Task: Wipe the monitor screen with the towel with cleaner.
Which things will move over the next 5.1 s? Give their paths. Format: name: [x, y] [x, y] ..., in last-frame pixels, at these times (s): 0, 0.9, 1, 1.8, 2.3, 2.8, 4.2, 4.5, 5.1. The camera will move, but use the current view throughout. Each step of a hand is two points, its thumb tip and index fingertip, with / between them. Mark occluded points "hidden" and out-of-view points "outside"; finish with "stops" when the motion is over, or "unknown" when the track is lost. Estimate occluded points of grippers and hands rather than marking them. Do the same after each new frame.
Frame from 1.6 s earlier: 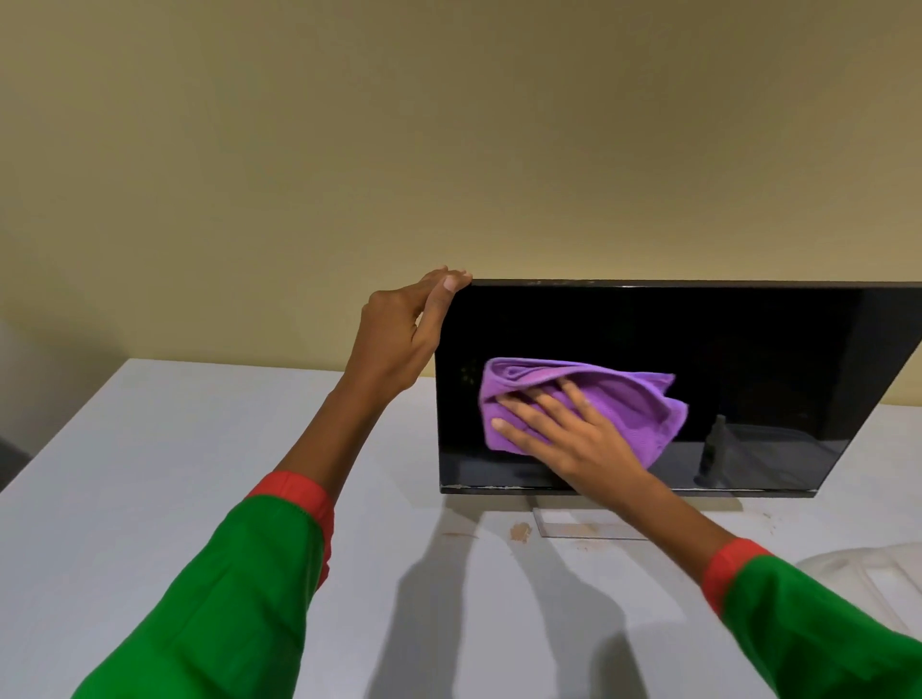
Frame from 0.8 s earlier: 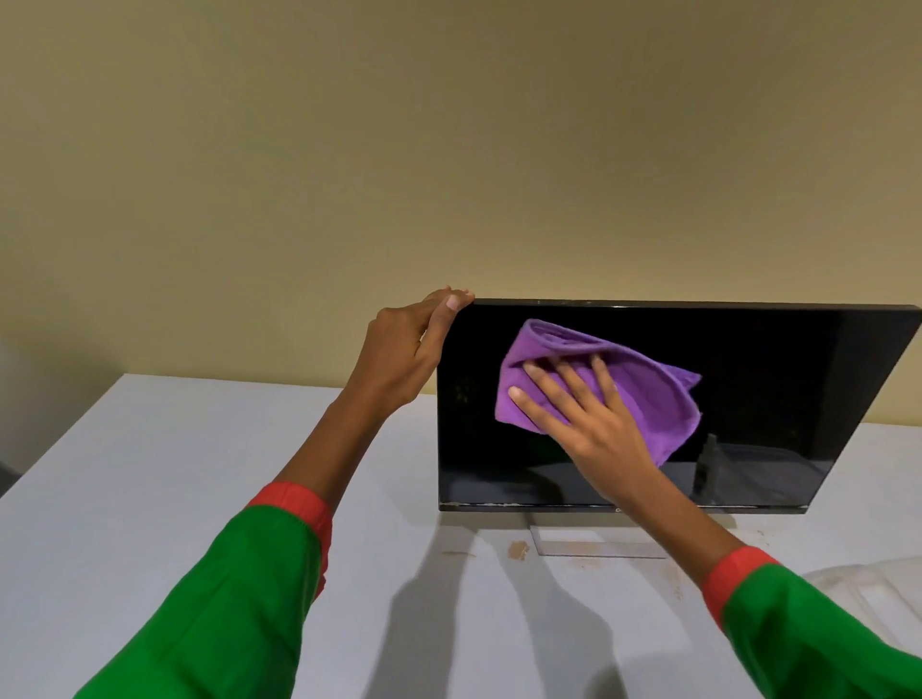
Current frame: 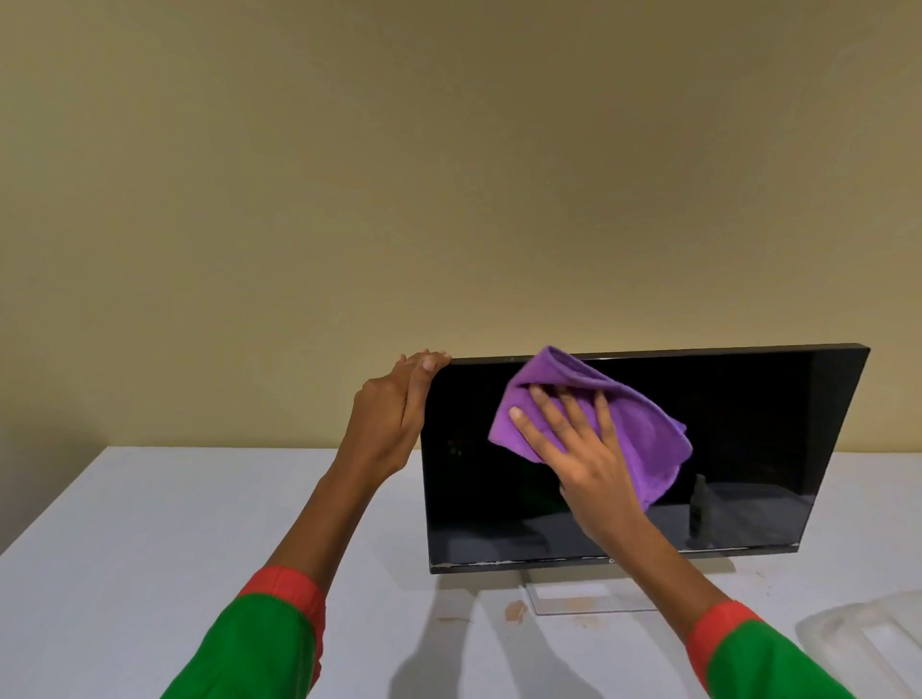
purple towel: [594, 424] [691, 466] [671, 478] [727, 483] [808, 457] [764, 441] [713, 470] [758, 503] [755, 485]
left hand: [425, 361]/[452, 359] [499, 351]/[488, 342] [531, 344]/[521, 329] [656, 371]/[645, 347] [655, 404]/[657, 354] [649, 389]/[648, 363] [652, 387]/[654, 364] [653, 385]/[658, 363] [660, 381]/[666, 362]
right hand: [575, 438]/[526, 400] [659, 479]/[657, 412] [648, 496]/[636, 425] [687, 476]/[730, 417] [788, 446]/[849, 392] [747, 434]/[800, 362] [717, 467]/[777, 400] [779, 501]/[839, 462] [759, 477]/[825, 434]

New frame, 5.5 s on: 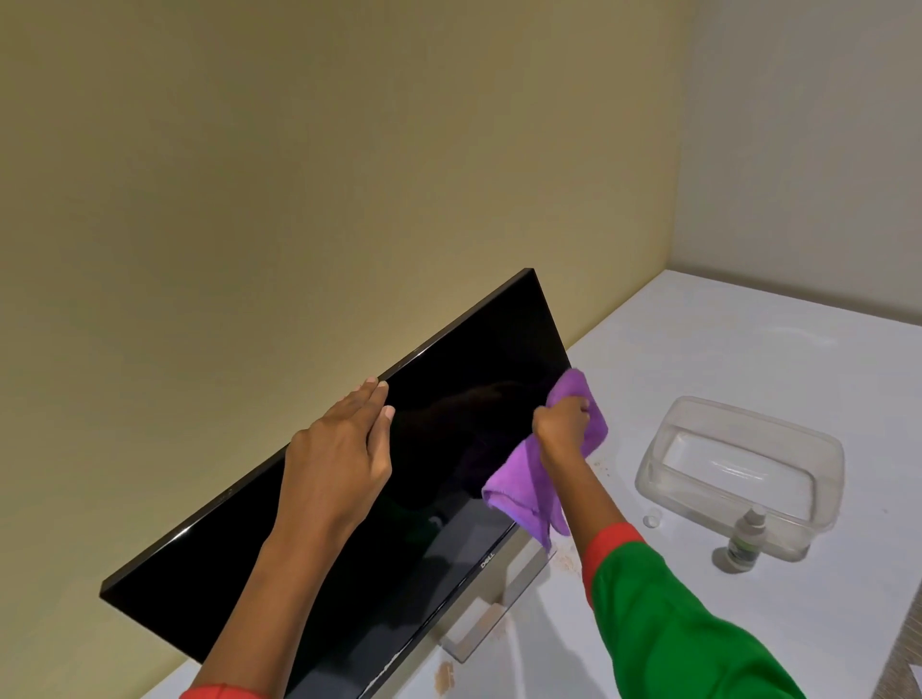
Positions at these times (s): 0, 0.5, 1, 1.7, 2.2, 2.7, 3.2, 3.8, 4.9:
purple towel: [545, 458] [521, 368] [443, 438] [303, 529] [375, 503] [549, 396] [472, 498] [367, 580] [391, 604]
left hand: [383, 413]/[385, 386] [320, 428]/[302, 390] [153, 552]/[132, 515] [69, 635]/[88, 580] [170, 617]/[122, 560] [230, 578]/[175, 519] [215, 582]/[187, 518] [202, 581]/[191, 518] [201, 581]/[189, 522]
right hand: [539, 411]/[586, 395] [514, 339]/[536, 284] [409, 464]/[394, 381] [253, 583]/[180, 563] [363, 548]/[297, 563] [557, 434]/[498, 376] [468, 541]/[407, 476] [384, 636]/[319, 651] [400, 679]/[328, 673]

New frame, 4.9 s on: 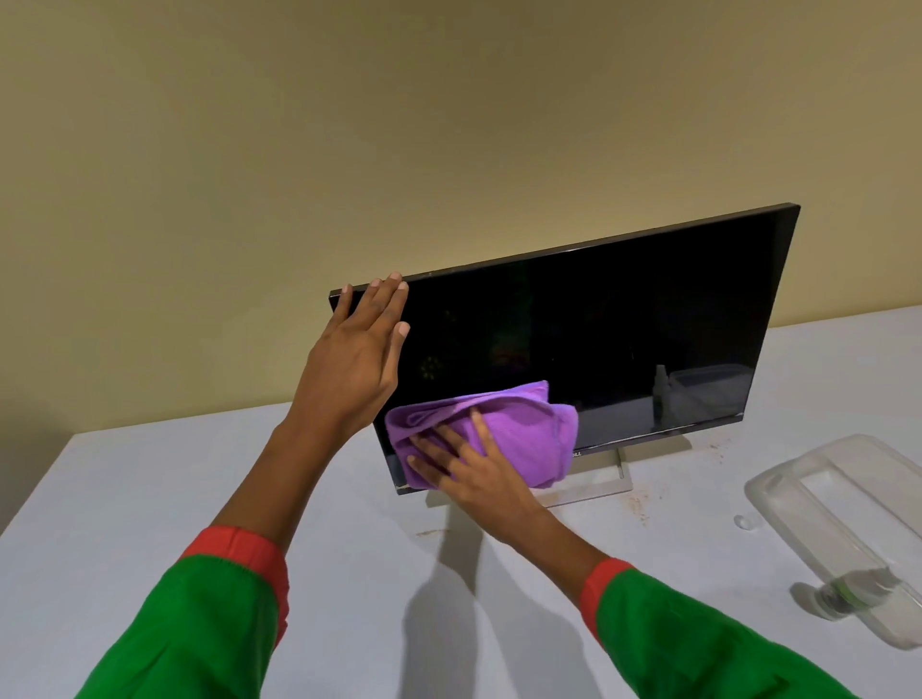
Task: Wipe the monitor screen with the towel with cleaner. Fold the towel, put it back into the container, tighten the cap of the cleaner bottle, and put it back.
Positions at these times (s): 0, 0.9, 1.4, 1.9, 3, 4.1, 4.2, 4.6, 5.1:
purple towel: [486, 437] [835, 401] outside outside outside outside stops
small spray bottle of cleaner: [853, 592] [853, 592] [853, 592] [853, 592] [853, 592] [853, 592] [853, 592] [880, 539] outside
small clear bottle cap: [746, 520] [746, 520] [746, 520] [746, 520] [746, 520] [748, 520] [748, 520] [785, 480] [829, 372]
left hand: [399, 320]/[402, 278] [576, 329]/[547, 289] [917, 383]/[864, 315] [897, 417]/[881, 408] [880, 515]/[896, 491] [764, 513]/[767, 500] [762, 544]/[765, 524] [805, 485]/[793, 475] [846, 356]/[833, 358]
right hand: [468, 489]/[424, 451] [806, 464]/[742, 423] outside outside outside [903, 614]/[856, 551] [878, 623]/[835, 554] [878, 557]/[852, 516] outside/[915, 390]

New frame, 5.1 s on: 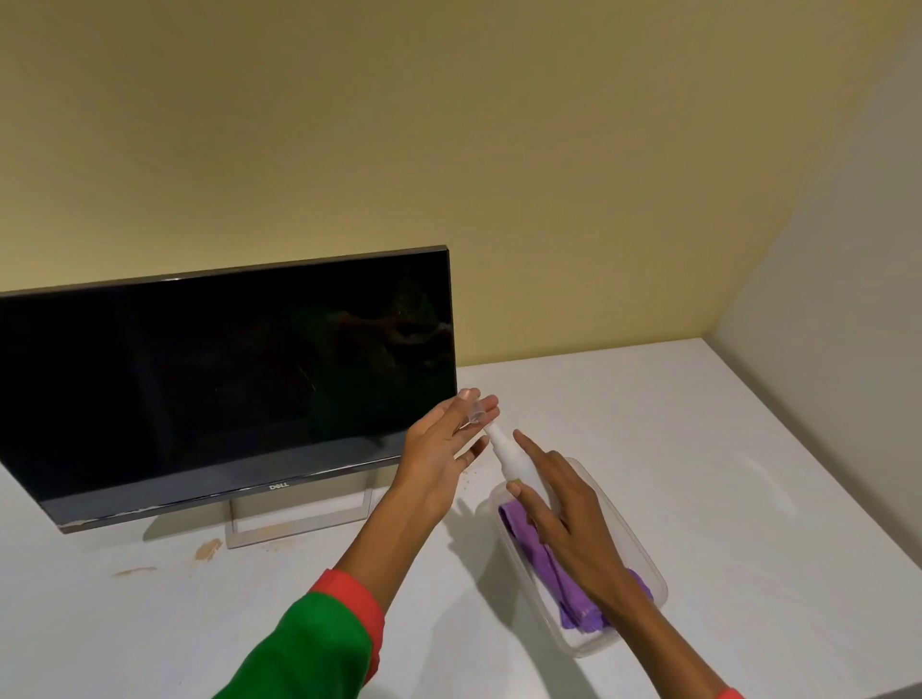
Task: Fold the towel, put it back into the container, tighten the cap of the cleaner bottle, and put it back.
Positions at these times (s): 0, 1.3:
small spray bottle of cleaner: [520, 470] [517, 514]
small clear bottle cap: [474, 409] [523, 493]
left hand: [473, 395]/[482, 396] [429, 476]/[434, 453]
right hand: [512, 482]/[516, 431] [513, 529]/[505, 503]

